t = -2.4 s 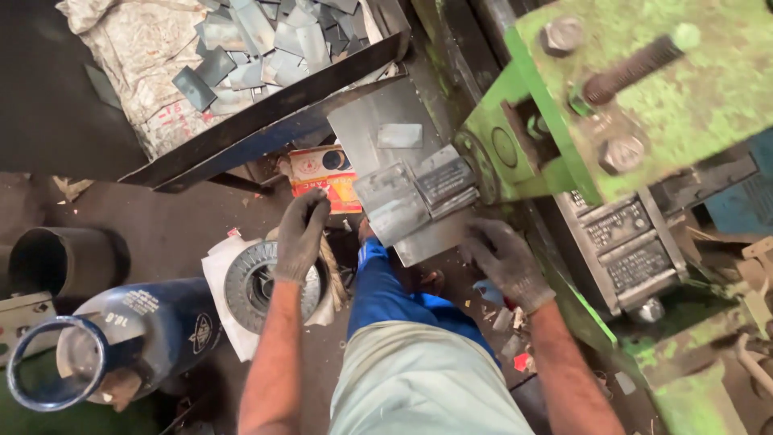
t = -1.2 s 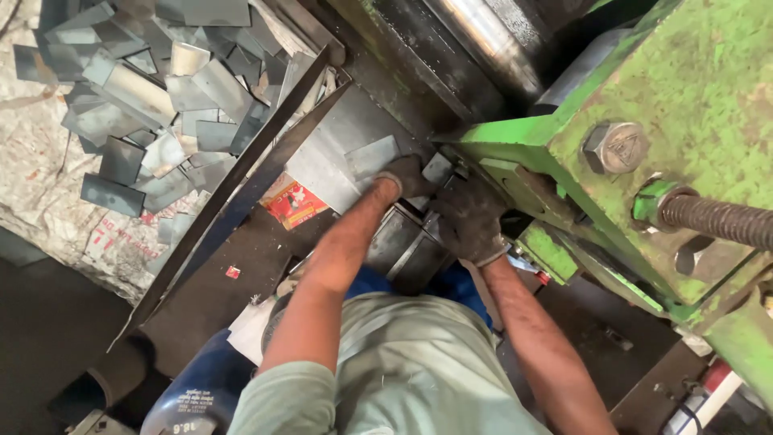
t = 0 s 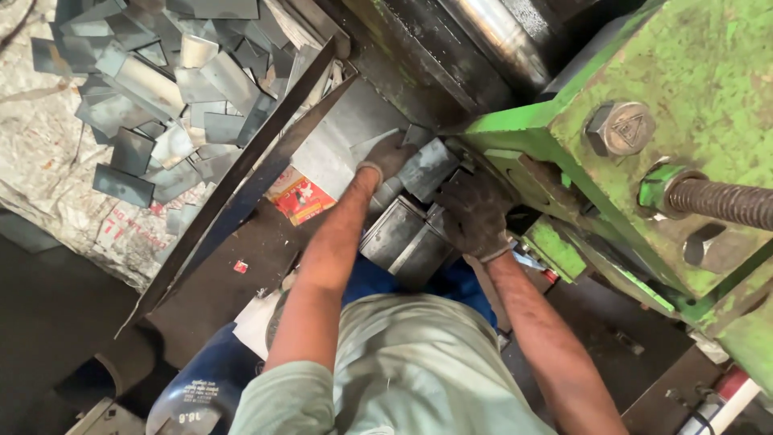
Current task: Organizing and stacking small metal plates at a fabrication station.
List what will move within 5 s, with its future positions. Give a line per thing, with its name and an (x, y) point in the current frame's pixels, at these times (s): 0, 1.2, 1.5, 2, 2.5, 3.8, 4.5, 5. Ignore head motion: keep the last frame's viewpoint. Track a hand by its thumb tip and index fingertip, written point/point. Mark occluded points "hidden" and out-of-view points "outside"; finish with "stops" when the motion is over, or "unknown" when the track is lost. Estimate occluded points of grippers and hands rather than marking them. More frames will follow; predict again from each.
left hand: (416, 149)/(409, 138) (411, 148)/(404, 146) (424, 142)/(413, 152) (429, 177)/(412, 143) (375, 155)/(371, 119) (384, 161)/(384, 137) (442, 185)/(429, 170) (444, 189)/(432, 153)

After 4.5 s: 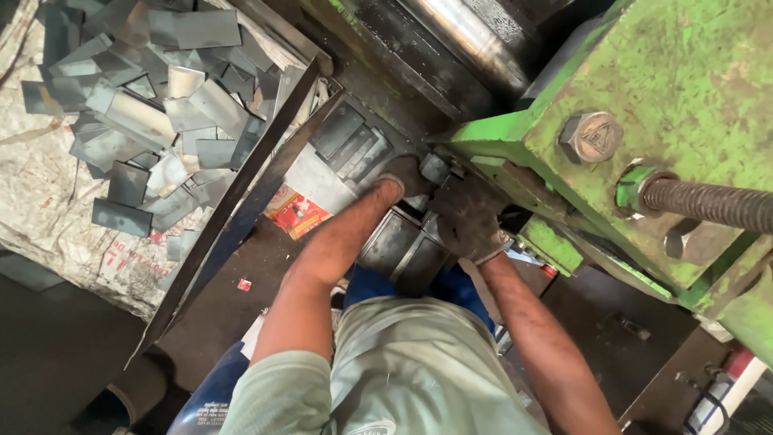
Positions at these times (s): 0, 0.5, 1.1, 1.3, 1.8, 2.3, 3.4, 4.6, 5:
left hand: (435, 188)/(420, 174) (437, 192)/(422, 157) (392, 165)/(382, 152) (359, 160)/(348, 131) (354, 156)/(328, 104) (353, 152)/(327, 106) (355, 157)/(321, 109) stops
right hand: (442, 218)/(431, 205) (443, 218)/(434, 204) (444, 220)/(435, 203) (444, 220)/(434, 205) (445, 219)/(434, 204) (444, 217)/(436, 202) (415, 183)/(408, 179) (408, 187)/(410, 175) (393, 164)/(392, 146)

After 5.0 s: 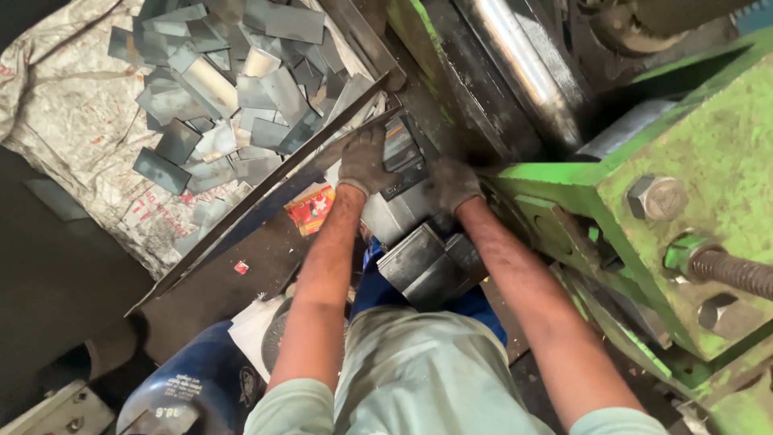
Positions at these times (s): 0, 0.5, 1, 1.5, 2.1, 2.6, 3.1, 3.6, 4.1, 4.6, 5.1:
stack of dark metal plates: (402, 153) (391, 168) (405, 179) (420, 181) (451, 186) (453, 193) (463, 201) (475, 204) (479, 259) (543, 393) (497, 433)
stack of gray metal plates: hidden hidden (396, 136) (402, 141) (394, 166) (396, 168) (408, 143) (399, 144) (346, 207) (322, 416) outside
left hand: (399, 177)/(377, 122) (370, 139)/(373, 121) (384, 157)/(371, 126) (401, 177)/(381, 123) (415, 194)/(404, 146) (412, 178)/(413, 158) (409, 161)/(406, 147) (409, 152)/(402, 136) (329, 206)/(344, 176) (313, 432)/(313, 380) outside
right hand: (433, 188)/(435, 172) (409, 171)/(375, 124) (414, 198)/(410, 171) (437, 201)/(426, 173) (440, 205)/(462, 184) (443, 208)/(462, 180) (458, 214)/(463, 198) (470, 215)/(470, 203) (501, 278)/(486, 238) (574, 411)/(528, 362) outside

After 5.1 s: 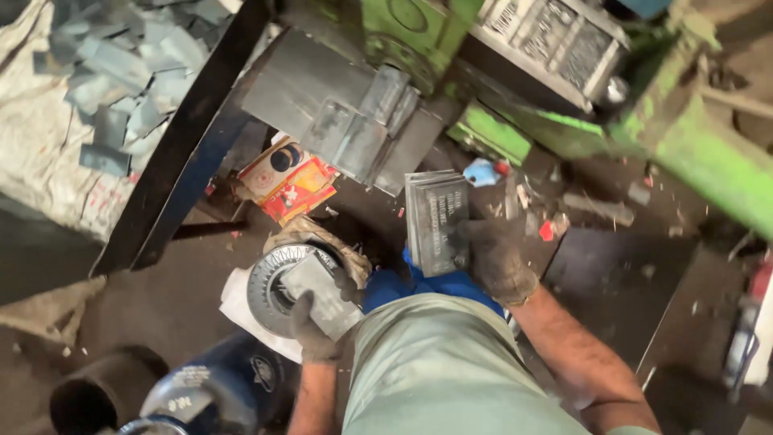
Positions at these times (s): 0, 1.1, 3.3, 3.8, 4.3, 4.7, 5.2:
stack of dark metal plates: (437, 222) outside (525, 320) (526, 318) (534, 323) (567, 332) (567, 332)
stack of gray metal plates: (321, 294) (466, 376) hidden hidden (480, 319) (565, 338) (567, 339)
left hand: (307, 300)/(330, 271) (458, 388)/(457, 376) unknown
right hand: (477, 237)/(455, 240) outside (502, 316)/(522, 318) (519, 321)/(531, 321) (517, 319)/(534, 324) (555, 340)/(554, 339) (573, 348)/(563, 337)

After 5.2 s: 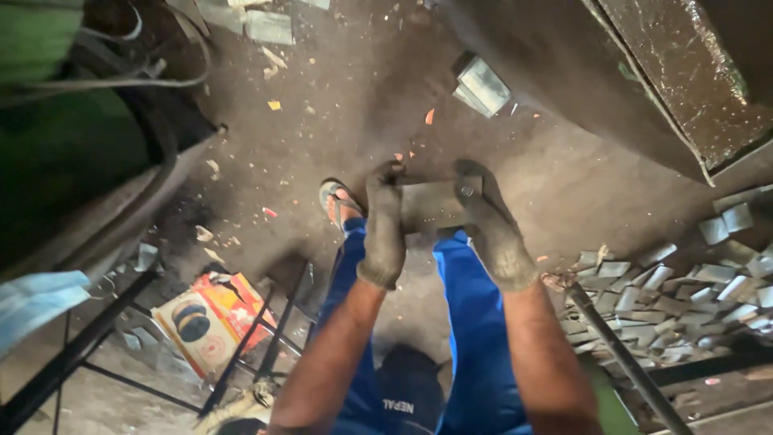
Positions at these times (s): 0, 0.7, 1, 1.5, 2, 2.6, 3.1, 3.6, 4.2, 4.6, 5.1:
stack of gray metal plates: (437, 203) (453, 181) (448, 191) (480, 107) (489, 92) (488, 91) hidden hidden hidden hidden hidden
left hand: (389, 186)/(399, 164) (399, 186)/(413, 158) (424, 201)/(402, 174) (384, 286)/(384, 259) (386, 281)/(389, 259) (382, 296)/(384, 277) (306, 403)/(310, 392) outside outside outside outside
right hand: (468, 190)/(455, 163) (493, 178)/(484, 136) (474, 187)/(480, 158) (498, 114)/(498, 105) (507, 94)/(511, 90) (475, 181)/(493, 175) (388, 235)/(380, 206) (297, 275)/(296, 232) outside outside outside

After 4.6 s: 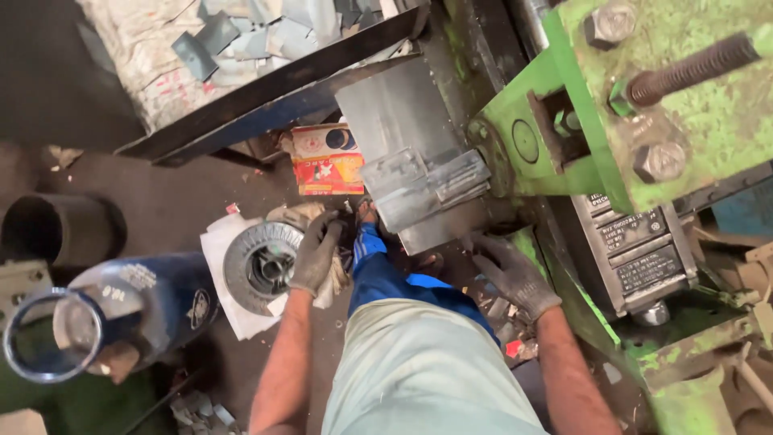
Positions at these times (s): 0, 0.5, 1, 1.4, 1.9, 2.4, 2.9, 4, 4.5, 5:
left hand: (338, 228)/(335, 214) (363, 148)/(367, 137) (451, 158)/(448, 152) (453, 158)/(452, 148) (464, 153)/(466, 142) (465, 147)/(467, 140) (471, 145)/(465, 133) (373, 166)/(372, 160) (372, 246)/(377, 242) (418, 260)/(430, 251)
right hand: (477, 262)/(476, 241) (462, 210)/(477, 192) (384, 178)/(409, 135) (417, 169)/(435, 149) (417, 163)/(435, 152) (417, 165)/(434, 154) (417, 161)/(433, 152) (450, 191)/(446, 167) (458, 196)/(464, 177) (442, 264)/(467, 227)

